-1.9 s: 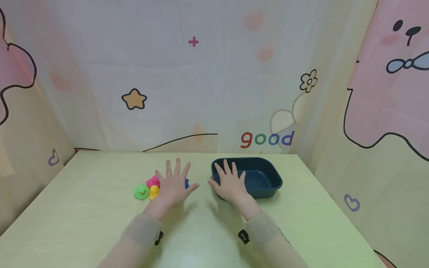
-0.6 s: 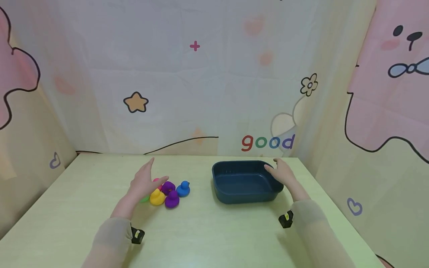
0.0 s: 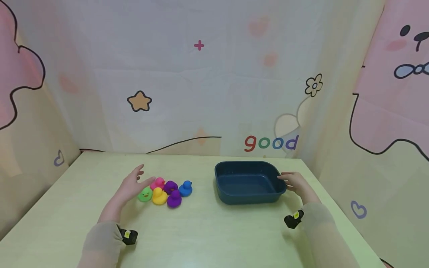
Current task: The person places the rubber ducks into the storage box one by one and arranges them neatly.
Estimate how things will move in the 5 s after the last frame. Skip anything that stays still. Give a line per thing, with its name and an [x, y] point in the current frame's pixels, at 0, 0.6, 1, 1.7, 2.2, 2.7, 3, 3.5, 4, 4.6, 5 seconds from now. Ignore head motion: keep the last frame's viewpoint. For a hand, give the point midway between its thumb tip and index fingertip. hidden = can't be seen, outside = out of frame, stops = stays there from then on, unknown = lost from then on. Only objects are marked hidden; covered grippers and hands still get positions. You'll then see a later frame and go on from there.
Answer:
dark blue storage box: [250, 182] [249, 183] [244, 187] [235, 195] [233, 196] [232, 197] [230, 197] stops
green rubber duck: [145, 194] [145, 194] [145, 194] [145, 194] [145, 194] [145, 194] [143, 192] [139, 183] [152, 173] [206, 168] [232, 175]
left hand: [156, 169] [153, 173] [151, 176] [154, 187] [156, 191] [156, 190] [155, 189] [151, 179] [163, 168] [211, 166] [236, 171]
right hand: [278, 173] [275, 177] [270, 180] [260, 185] [260, 187] [260, 187] [259, 185] stops

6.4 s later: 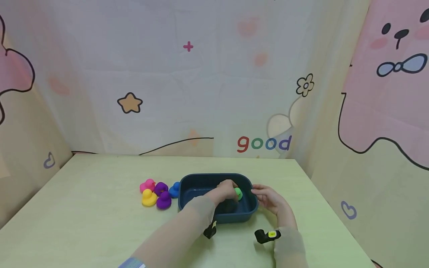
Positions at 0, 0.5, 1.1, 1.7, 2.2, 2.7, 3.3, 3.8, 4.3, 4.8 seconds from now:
pink rubber duck: [147, 185] [147, 185] [147, 185] [147, 185] [149, 184] [147, 183] [141, 175] [142, 173] [155, 170] [178, 167]
left hand: [239, 191] [216, 174] [165, 165] [159, 175] [159, 180] [158, 180] [152, 170] [153, 167] [164, 166] [186, 164]

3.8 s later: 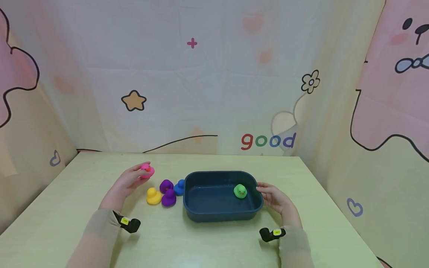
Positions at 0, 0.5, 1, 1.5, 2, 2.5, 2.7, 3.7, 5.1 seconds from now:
pink rubber duck: [147, 171] [159, 168] [183, 165] [208, 172] [221, 179] [227, 187] [227, 188] [225, 191] [225, 191]
left hand: [158, 165] [168, 164] [190, 162] [214, 170] [227, 177] [231, 185] [231, 186] [219, 177] [162, 186]

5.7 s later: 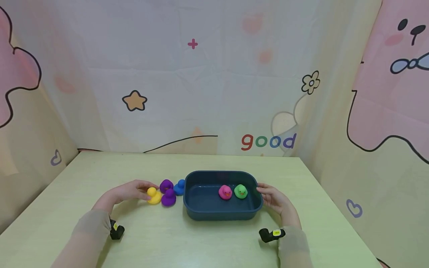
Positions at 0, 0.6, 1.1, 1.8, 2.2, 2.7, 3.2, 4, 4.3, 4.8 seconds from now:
yellow rubber duck: [154, 196] [148, 187] [147, 184] [148, 186] [148, 186] [148, 187] [148, 187] [147, 183] [145, 177] [149, 167]
left hand: [163, 189] [158, 181] [154, 179] [155, 182] [155, 180] [156, 179] [157, 182] [156, 178] [154, 173] [157, 165]

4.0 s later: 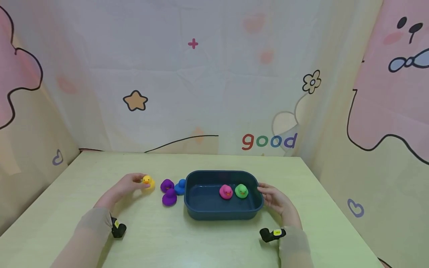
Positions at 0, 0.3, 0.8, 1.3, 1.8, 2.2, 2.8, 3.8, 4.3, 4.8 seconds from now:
yellow rubber duck: [147, 182] [146, 177] [149, 167] [164, 165] [189, 170] [205, 178] [212, 185] [213, 192] stops
left hand: [157, 178] [155, 173] [157, 165] [171, 163] [195, 167] [210, 175] [218, 182] [216, 189] [218, 187] [196, 165]

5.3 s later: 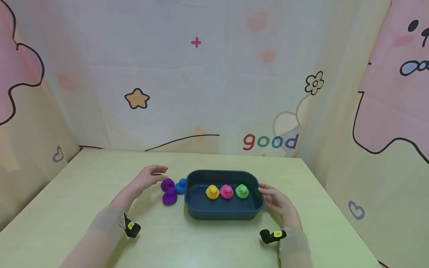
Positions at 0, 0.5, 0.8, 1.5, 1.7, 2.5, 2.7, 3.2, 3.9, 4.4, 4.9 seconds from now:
purple rubber duck: [168, 184] [168, 184] [168, 184] [168, 184] [168, 183] [161, 176] [159, 175] [160, 177] [175, 169] [198, 170] [226, 183]
left hand: [174, 170] [171, 177] [173, 179] [175, 181] [175, 180] [169, 173] [168, 172] [168, 173] [181, 166] [202, 167] [229, 180]

